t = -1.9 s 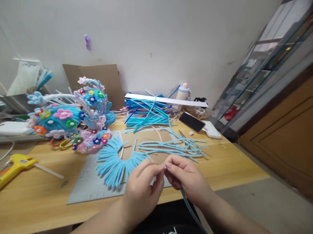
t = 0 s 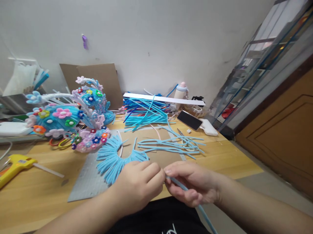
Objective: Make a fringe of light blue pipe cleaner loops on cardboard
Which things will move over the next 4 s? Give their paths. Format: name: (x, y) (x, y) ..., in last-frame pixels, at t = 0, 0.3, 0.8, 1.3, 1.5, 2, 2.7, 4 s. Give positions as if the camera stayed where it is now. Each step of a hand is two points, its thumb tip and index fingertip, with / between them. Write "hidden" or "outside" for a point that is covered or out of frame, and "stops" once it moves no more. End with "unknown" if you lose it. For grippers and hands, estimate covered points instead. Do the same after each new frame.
light blue pipe cleaner strands: (189, 193) (201, 212) (178, 191) (177, 188) (178, 189) (177, 187) (169, 192) (175, 191)
left hand: (162, 179)/(161, 179) (159, 179)/(161, 186) (160, 181)/(160, 189) (158, 181)/(159, 186) (160, 181)/(163, 186) (162, 186)/(162, 186) (161, 190)/(161, 196) (166, 196)/(166, 193)
right hand: (166, 173)/(170, 182) (167, 181)/(174, 187) (169, 182)/(170, 190) (169, 178)/(171, 189) (169, 179)/(172, 188) (170, 180)/(174, 187) (170, 192)/(175, 191) (175, 190)/(182, 195)

